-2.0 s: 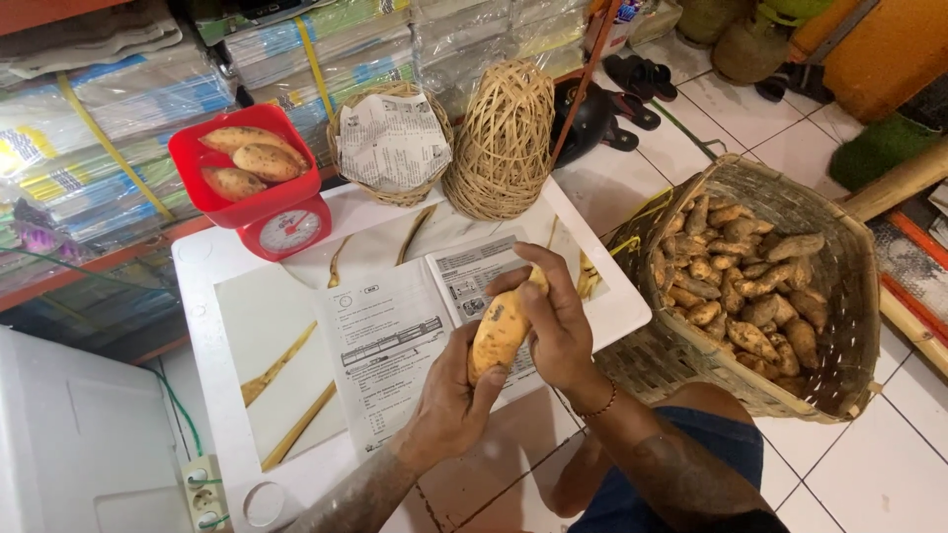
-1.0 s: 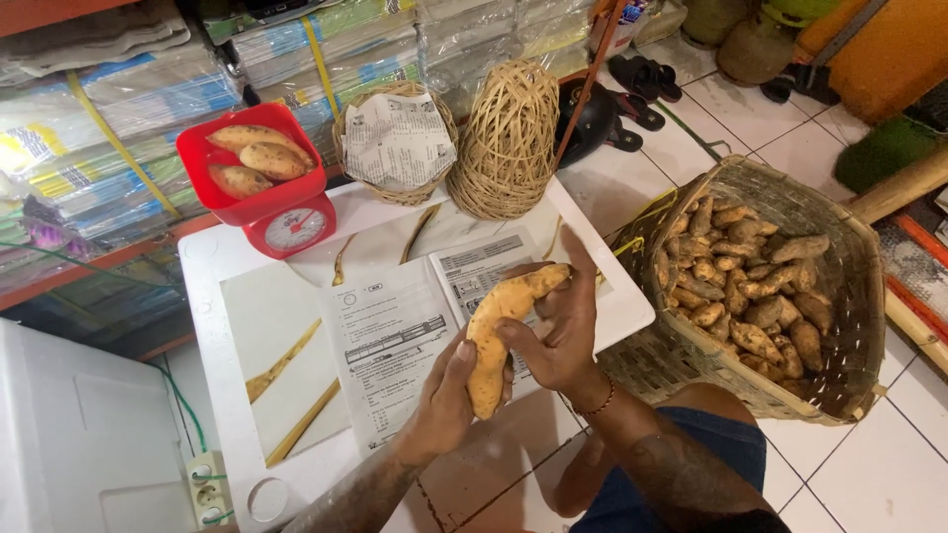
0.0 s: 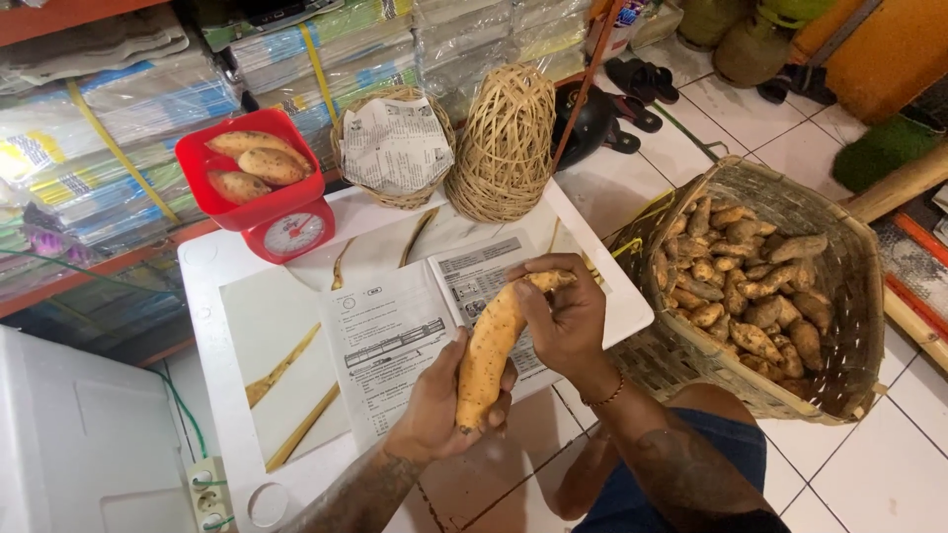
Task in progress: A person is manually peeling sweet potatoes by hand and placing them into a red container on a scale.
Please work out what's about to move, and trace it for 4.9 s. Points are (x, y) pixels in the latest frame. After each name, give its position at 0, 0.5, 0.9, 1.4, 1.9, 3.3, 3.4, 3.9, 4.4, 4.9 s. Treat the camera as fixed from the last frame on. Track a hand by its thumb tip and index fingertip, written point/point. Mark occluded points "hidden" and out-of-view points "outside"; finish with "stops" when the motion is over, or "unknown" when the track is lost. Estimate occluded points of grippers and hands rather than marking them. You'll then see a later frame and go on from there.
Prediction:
left hand: (460, 330)/(513, 346) (472, 330)/(521, 361) (466, 333)/(521, 358) (468, 334)/(525, 358) (468, 338)/(521, 355) (474, 339)/(540, 370) (475, 340)/(541, 369) (478, 341)/(531, 384) (487, 351)/(519, 355) (495, 357)/(515, 341)
right hand: (520, 286)/(527, 269) (525, 287)/(541, 256) (538, 299)/(534, 252) (536, 293)/(539, 259) (549, 275)/(539, 254) (535, 284)/(539, 245) (553, 273)/(542, 242) (529, 282)/(535, 249) (523, 285)/(535, 260) (529, 283)/(538, 271)

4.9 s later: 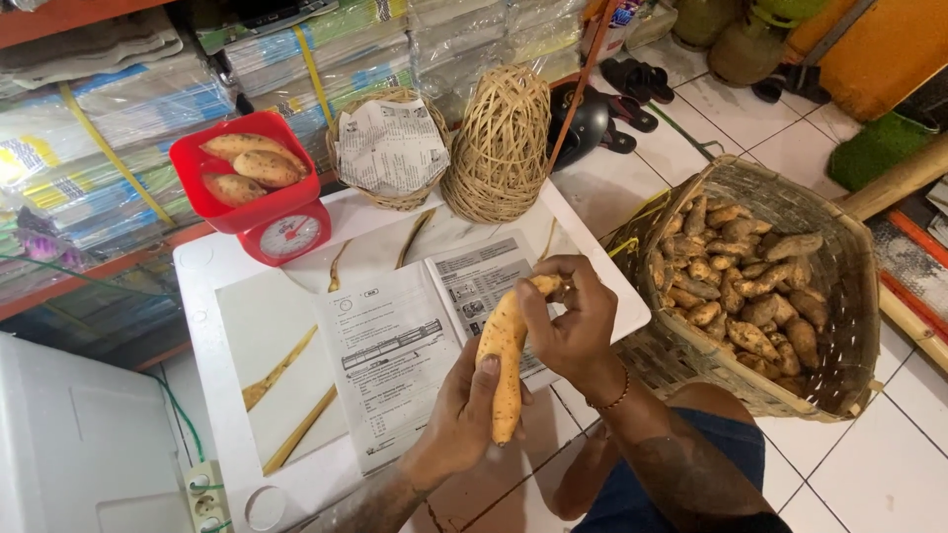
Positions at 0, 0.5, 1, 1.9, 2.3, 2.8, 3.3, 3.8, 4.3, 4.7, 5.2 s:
long curved orange sweet potato: (502, 346) (505, 347) (500, 346) (497, 354) (508, 349) (518, 354) (530, 363) (529, 363) (533, 371) (533, 371) (540, 380)
left hand: (492, 359)/(512, 343) (494, 360)/(519, 348) (473, 344)/(526, 383) (497, 359)/(503, 352) (499, 351)/(520, 353) (511, 357)/(528, 373) (515, 368)/(536, 384) (514, 365)/(537, 383) (514, 372)/(533, 394) (512, 369)/(532, 397) (515, 380)/(536, 414)
right hand: (526, 285)/(535, 273) (574, 269)/(548, 249) (516, 289)/(496, 295) (520, 312)/(487, 282) (503, 302)/(509, 320) (507, 301)/(501, 291) (529, 294)/(511, 309) (529, 294)/(513, 311) (549, 315)/(506, 294) (541, 280)/(508, 304) (556, 288)/(525, 326)

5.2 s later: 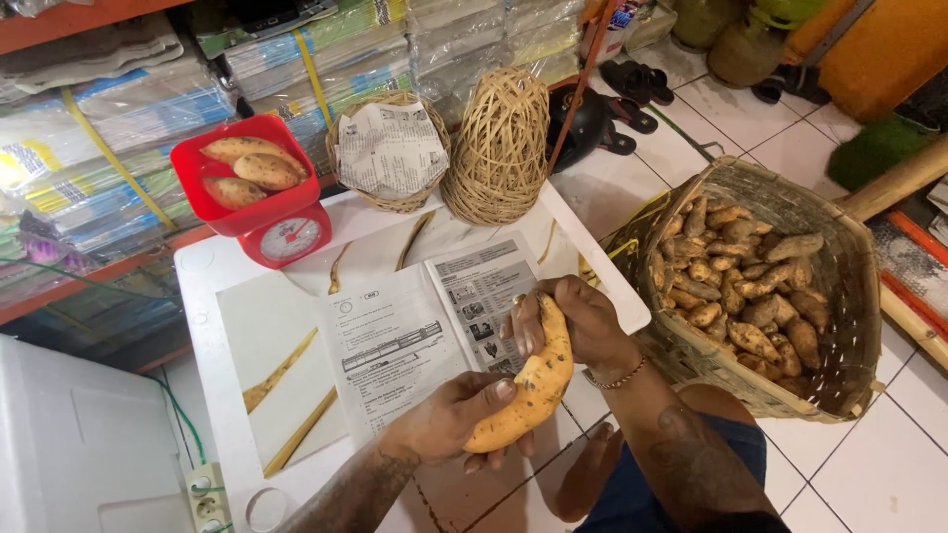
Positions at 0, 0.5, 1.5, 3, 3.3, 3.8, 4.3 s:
long curved orange sweet potato: (541, 379) (526, 360) (503, 338) (499, 331) (506, 334) (494, 329) (497, 329)
left hand: (516, 379)/(537, 414) (514, 365)/(527, 380) (480, 333)/(508, 358) (476, 333)/(509, 359) (483, 336)/(509, 361) (466, 327)/(505, 365) (477, 326)/(508, 355)
right hand: (556, 287)/(525, 326) (516, 318)/(501, 306) (512, 287)/(487, 293) (495, 322)/(477, 280) (485, 315)/(484, 280) (498, 304)/(488, 264) (505, 306)/(492, 269)

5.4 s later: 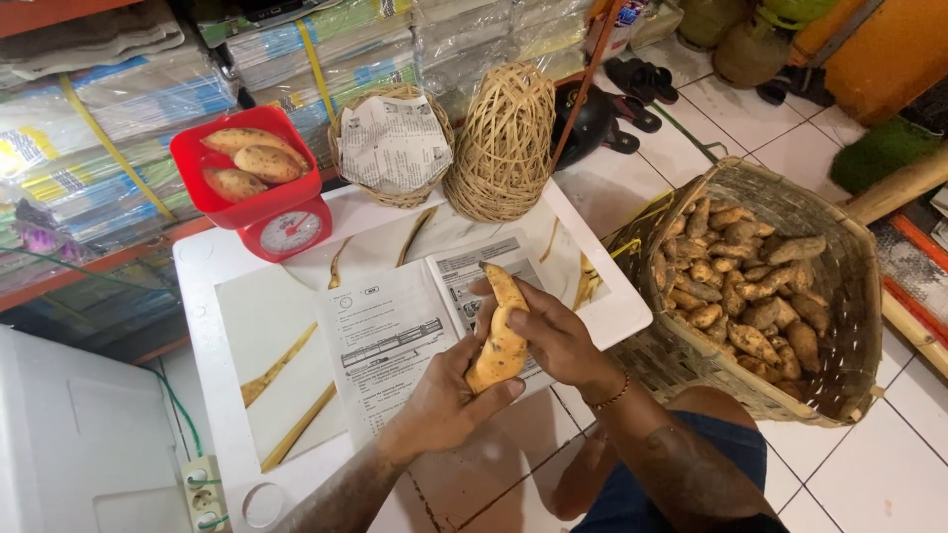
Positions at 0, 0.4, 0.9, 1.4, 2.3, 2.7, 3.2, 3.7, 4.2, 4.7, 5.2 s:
long curved orange sweet potato: (504, 332) (505, 332) (515, 344) (512, 339) (508, 313) (507, 294) (375, 182) (220, 125) (234, 123) stops
left hand: (520, 386)/(508, 370) (520, 388)/(508, 368) (520, 402)/(513, 388) (508, 379)/(512, 384) (517, 380)/(493, 330) (505, 392)/(488, 383) (482, 430)/(477, 401) (481, 434)/(478, 405) (477, 440)/(475, 418) (470, 440)/(473, 419) (469, 438)/(471, 422)
right hand: (511, 312)/(476, 292) (495, 318)/(474, 301) (520, 296)/(484, 316) (519, 290)/(484, 297) (509, 325)/(486, 298) (528, 290)/(482, 280) (375, 217)/(394, 188) (230, 145)/(245, 108) (233, 129)/(259, 108) (245, 144)/(264, 99) (238, 115)/(264, 94)

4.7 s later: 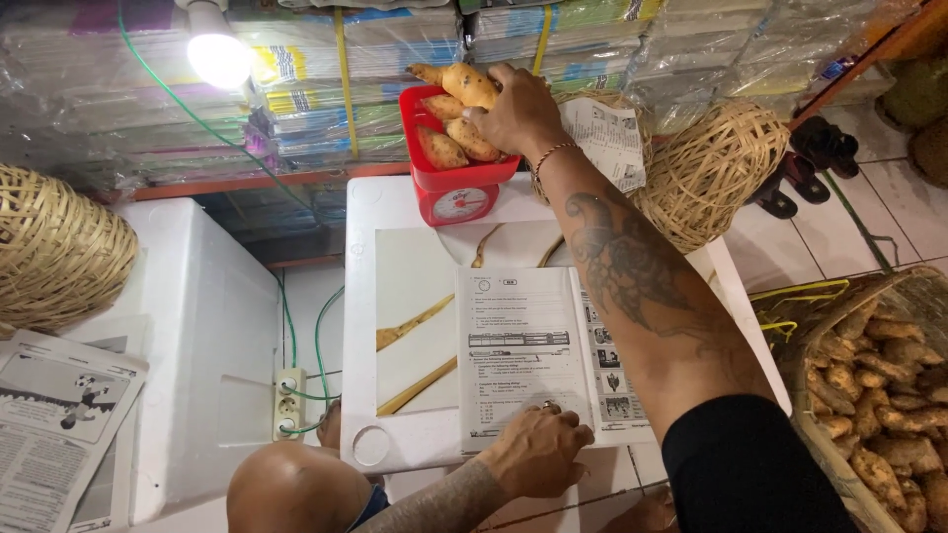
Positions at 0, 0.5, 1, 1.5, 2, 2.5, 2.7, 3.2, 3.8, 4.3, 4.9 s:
short stubby tan sweet potato: hidden hidden hidden hidden hidden hidden hidden (920, 302) (722, 313) (655, 350) (654, 359)
left hand: (581, 463)/(584, 443) (580, 461)/(581, 445) (585, 470)/(591, 436) (564, 456)/(570, 429) (563, 456)/(566, 427) (565, 456)/(565, 427) (566, 454)/(566, 426) (575, 444)/(577, 417) (646, 406)/(639, 362) (637, 377)/(630, 324) (651, 402)/(631, 355)
right hand: (464, 111)/(491, 72) (471, 83)/(494, 67) (586, 233)/(607, 191) (917, 343)/(913, 370) (781, 361)/(788, 362) (764, 357)/(774, 364) (779, 356)/(801, 353) (898, 300)/(914, 315) (702, 340)/(709, 298) (630, 364)/(662, 328) (635, 356)/(661, 339)

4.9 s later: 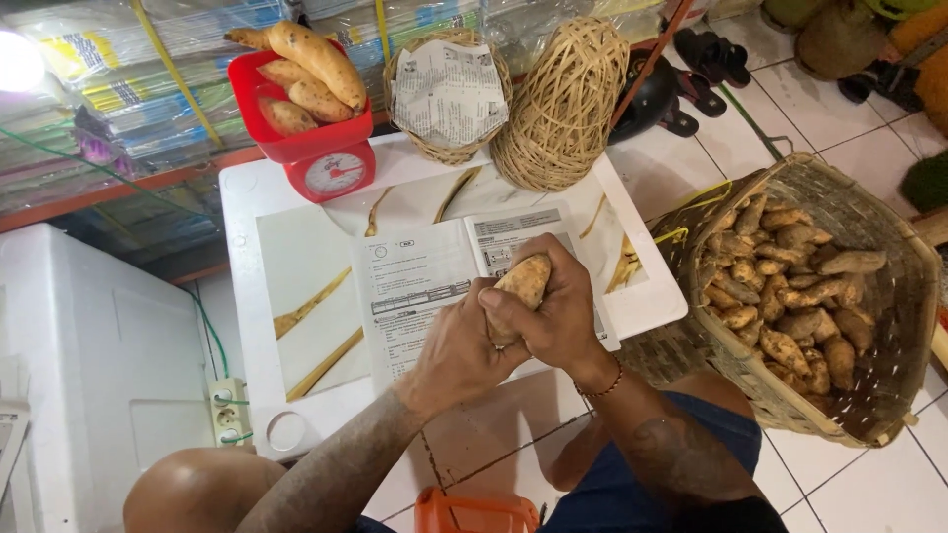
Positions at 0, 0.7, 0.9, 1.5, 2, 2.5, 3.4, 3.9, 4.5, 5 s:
short stubby tan sweet potato: (517, 293) (509, 309) (500, 302) (509, 304) (508, 302) (506, 310) (497, 316) (501, 298) (504, 296) (503, 307)
left hand: (528, 335)/(505, 294) (517, 353)/(508, 318) (501, 353)/(504, 326) (509, 308)/(498, 287) (504, 300)/(497, 282) (520, 329)/(507, 300) (520, 329)/(506, 288) (502, 297)/(497, 271) (508, 318)/(493, 281) (518, 327)/(496, 291)
right hand: (488, 293)/(513, 272) (527, 249)/(519, 282) (503, 275)/(501, 272) (520, 296)/(510, 276) (534, 267)/(507, 279) (542, 287)/(495, 268) (508, 332)/(503, 280) (523, 288)/(502, 269) (524, 294)/(498, 264) (526, 291)/(495, 285)

